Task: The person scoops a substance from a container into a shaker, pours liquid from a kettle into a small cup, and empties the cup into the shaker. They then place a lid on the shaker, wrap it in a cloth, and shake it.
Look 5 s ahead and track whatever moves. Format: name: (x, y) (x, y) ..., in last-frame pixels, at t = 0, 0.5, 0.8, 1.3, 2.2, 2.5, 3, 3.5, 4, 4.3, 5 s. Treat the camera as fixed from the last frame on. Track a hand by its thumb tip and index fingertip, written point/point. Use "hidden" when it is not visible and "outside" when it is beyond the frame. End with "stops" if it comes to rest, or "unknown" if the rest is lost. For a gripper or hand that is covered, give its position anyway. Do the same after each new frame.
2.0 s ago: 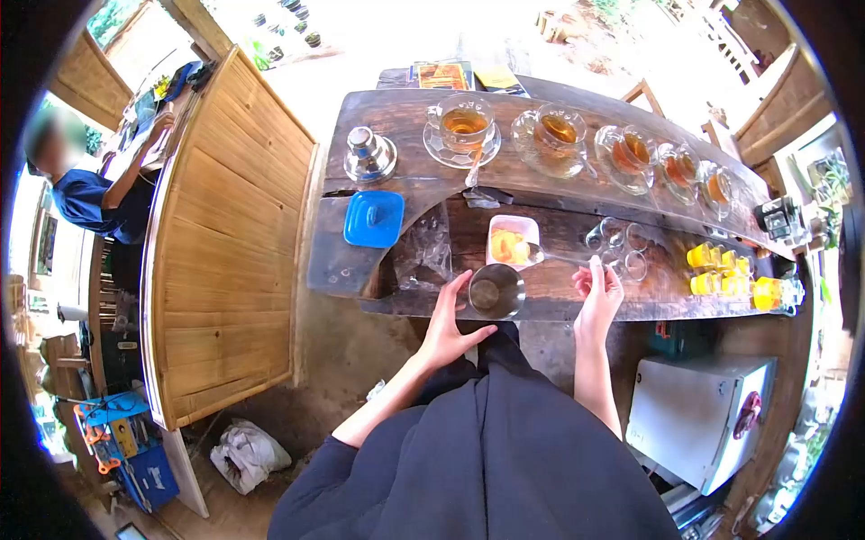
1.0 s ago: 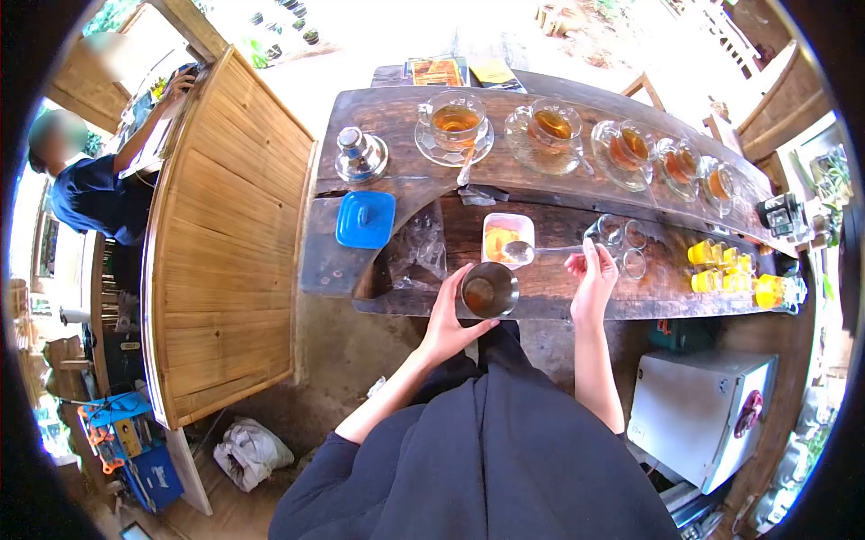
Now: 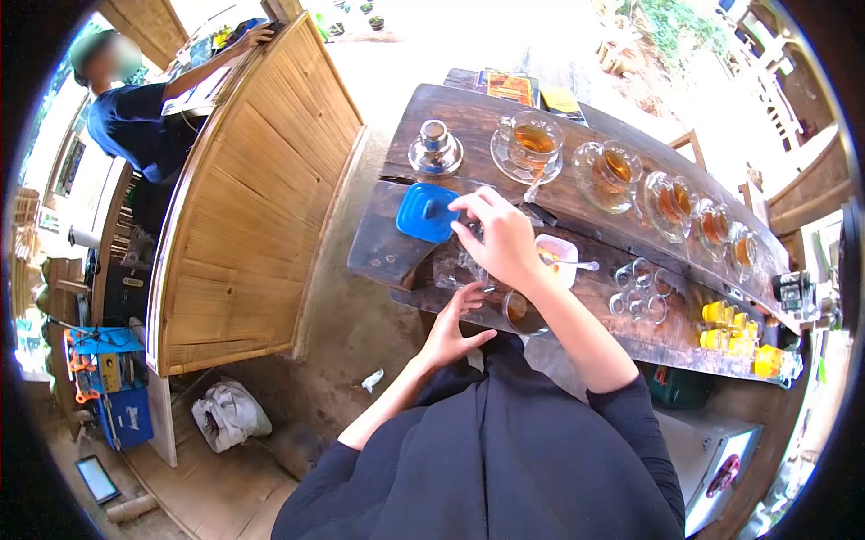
blue plastic lid: (427, 212) (489, 217) (559, 254) (510, 246) stops
small foil packet: (538, 216) (538, 216) (538, 216) (538, 216) hidden hidden hidden hidden hidden (567, 232) (562, 231)
left hand: (495, 334)/(480, 282) (477, 331)/(459, 282) (498, 328)/(493, 278) (500, 323)/(493, 274) (499, 299)/(499, 269) stops
right hand: (459, 227)/(458, 208) (500, 223)/(500, 211) (566, 258)/(569, 249) (595, 264)/(609, 255) (558, 237)/(565, 220) (547, 220)/(549, 205) (542, 226)/(543, 207) (566, 244)/(567, 241) (568, 223)/(573, 212) (577, 215)/(577, 209) (589, 214)/(587, 210)

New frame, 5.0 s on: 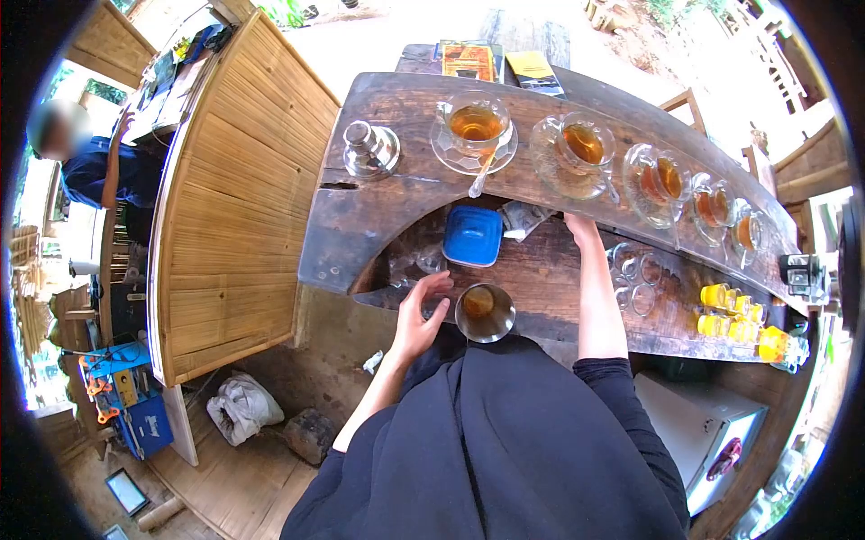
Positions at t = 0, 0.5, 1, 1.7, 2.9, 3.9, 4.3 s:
steel shaker cup: (484, 312) (484, 312) (484, 312) (485, 312) (489, 312) (393, 342) (396, 335)
small foil packet: (524, 219) (513, 209) (502, 200) stops
left hand: (446, 302)/(446, 273) (444, 301)/(443, 272) (443, 300)/(443, 271) (468, 334)/(471, 284) (502, 334)/(477, 290) (425, 362)/(387, 320) (419, 361)/(391, 309)
right hand: (560, 194)/(559, 188) (546, 187)/(546, 183) (544, 189)/(548, 178) (527, 295)/(526, 283) (518, 315)/(517, 295) (355, 167)/(352, 136) (357, 174)/(361, 148)

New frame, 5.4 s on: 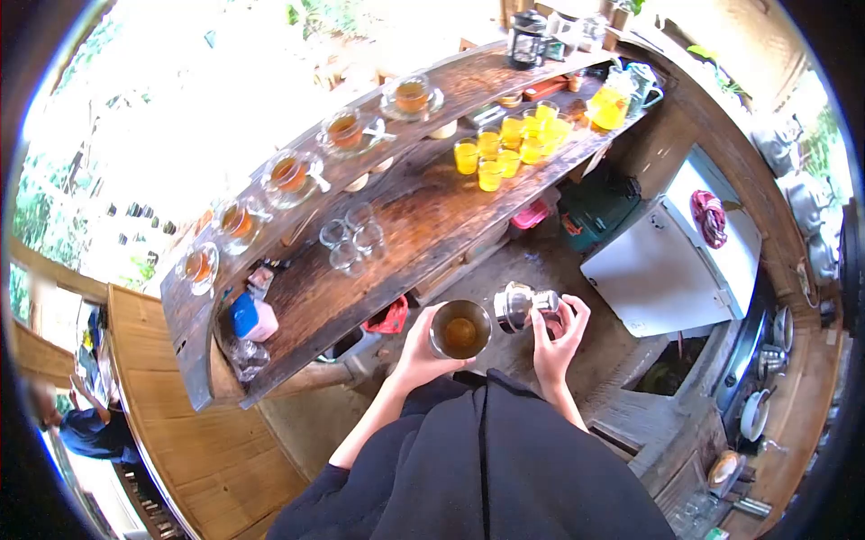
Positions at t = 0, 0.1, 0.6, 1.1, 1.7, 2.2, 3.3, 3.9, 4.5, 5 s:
steel shaker cup: (459, 329) (484, 323) (461, 215) (459, 168) (452, 171) stops
steel shaker lid: (522, 306) (540, 302) (520, 182) (487, 93) (465, 79) stops
small clear measuring cup: hidden hidden hidden hidden hidden (604, 84) (598, 109) (608, 109) (613, 115) (605, 116)
left hand: (472, 360)/(452, 306) (492, 353)/(474, 297) (479, 238)/(456, 206) (475, 182)/(450, 159) (458, 157)/(419, 150) (582, 93)/(562, 75) (599, 113)/(592, 107) (609, 115)/(602, 110) (615, 121)/(606, 114) (605, 124)/(597, 117)
right hand: (535, 314)/(563, 298) (555, 309)/(583, 295) (534, 178)/(550, 160) (492, 82)/(500, 69) (476, 71)/(483, 51) (628, 96)/(634, 89) (658, 90)/(657, 99) (657, 86)/(656, 89) (654, 95)/(656, 106) (668, 107)/(668, 113)

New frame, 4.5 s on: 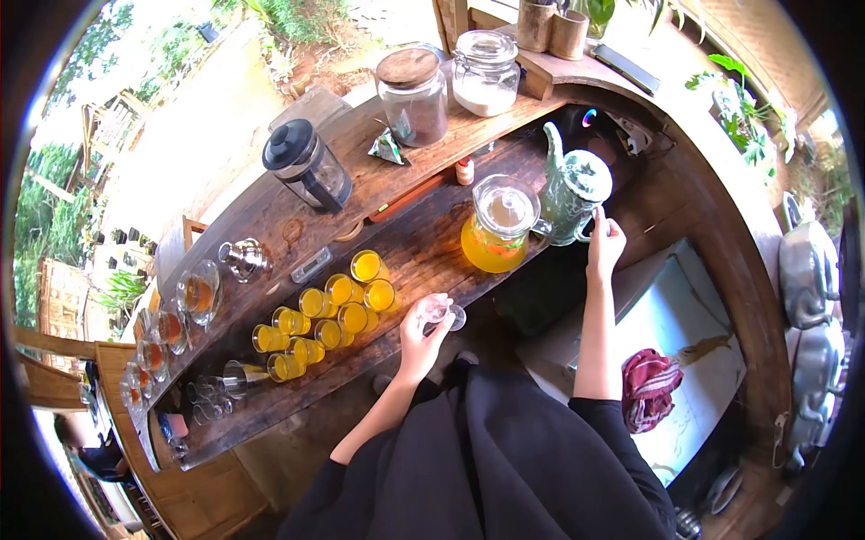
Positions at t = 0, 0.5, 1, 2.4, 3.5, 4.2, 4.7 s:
small clear measuring cup: (441, 315) (399, 341) (450, 309) (416, 311) (391, 331) (229, 420) (202, 397)
green marbled kettle: (573, 196) (585, 220) (608, 313) (528, 335) (506, 345) (365, 382) (317, 421)
left hand: (451, 317)/(442, 298) (410, 343)/(402, 324) (465, 321)/(459, 300) (436, 318)/(431, 293) (415, 338)/(407, 311) (245, 420)/(232, 409) (209, 396)/(202, 385)
right hand: (600, 208)/(597, 233) (623, 233)/(618, 248) (660, 334)/(662, 336) (592, 331)/(602, 355) (575, 339)/(586, 361) (416, 373)/(434, 394) (358, 424)/(371, 443)

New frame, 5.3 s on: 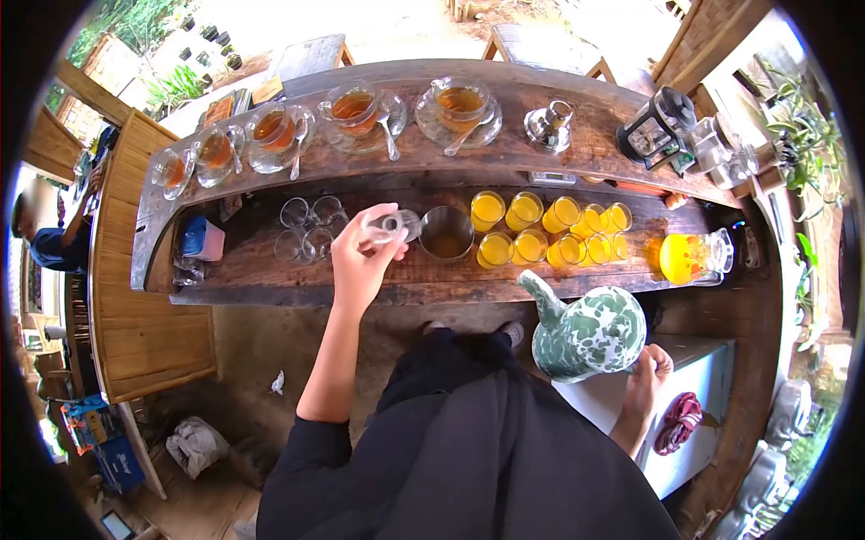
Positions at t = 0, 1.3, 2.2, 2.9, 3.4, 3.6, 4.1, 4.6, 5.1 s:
small clear measuring cup: (396, 227) (431, 251) (424, 248) (402, 223) (413, 222) (414, 222) (419, 228) stops
green marbled kettle: (589, 333) (551, 291) (546, 293) (539, 292) (542, 291) (542, 293) (542, 283) (542, 271) (544, 265)
left hand: (401, 237)/(395, 211) (423, 281)/(411, 252) (417, 277)/(402, 248) (374, 243)/(381, 217) (378, 230)/(403, 212) (377, 230)/(399, 211) (401, 249)/(395, 224) stops
right hand: (637, 349)/(642, 366) (619, 292)/(623, 314) (616, 295)/(620, 313) (600, 298)/(615, 324) (601, 295)/(618, 324) (601, 296)/(617, 324) (603, 283)/(615, 308) (604, 268)/(614, 291) (609, 261)/(620, 287)

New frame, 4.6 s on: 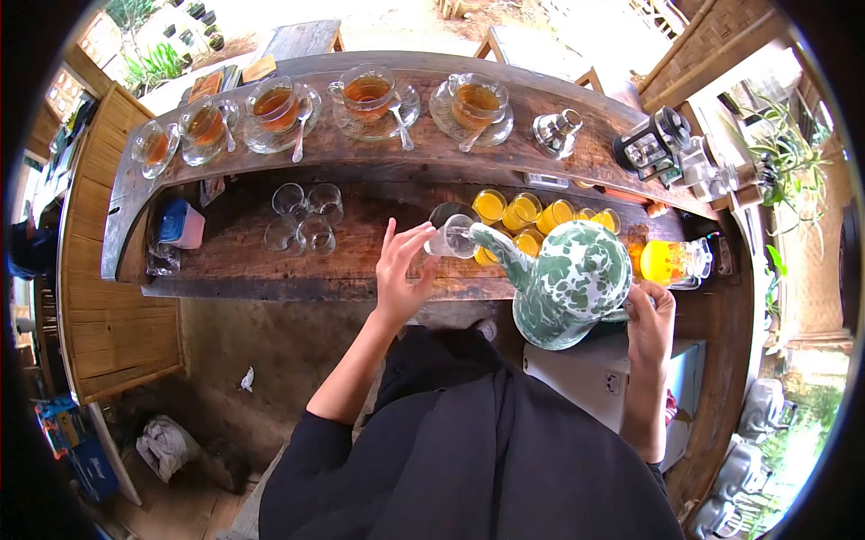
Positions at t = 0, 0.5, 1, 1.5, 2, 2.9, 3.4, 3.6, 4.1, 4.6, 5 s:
small clear measuring cup: (453, 238) (456, 234) (446, 228) (437, 223) (450, 218) (616, 244) (620, 264) (609, 272) (605, 277) (622, 263) (590, 269)
green marbled kettle: (572, 283) (575, 279) (549, 279) (566, 295) (587, 317) (690, 338) (679, 297) (678, 275) (662, 251) (653, 245) (653, 245)
left hand: (434, 256)/(432, 232) (438, 254)/(433, 230) (430, 250)/(426, 223) (399, 230)/(426, 212) (413, 228)/(439, 212) (618, 272)/(615, 245) (622, 287)/(619, 263) (613, 291)/(607, 269) (610, 295)/(604, 274) (626, 283)/(621, 261) (592, 293)/(584, 270)
right hand: (627, 286)/(635, 308) (634, 283)/(642, 307) (607, 289)/(615, 310) (614, 309)/(622, 332) (626, 331)/(632, 353) (703, 360)/(702, 375) (693, 311)/(696, 330) (693, 290)/(695, 309) (677, 267)/(681, 285) (681, 259)/(678, 256) (674, 271)/(681, 266)

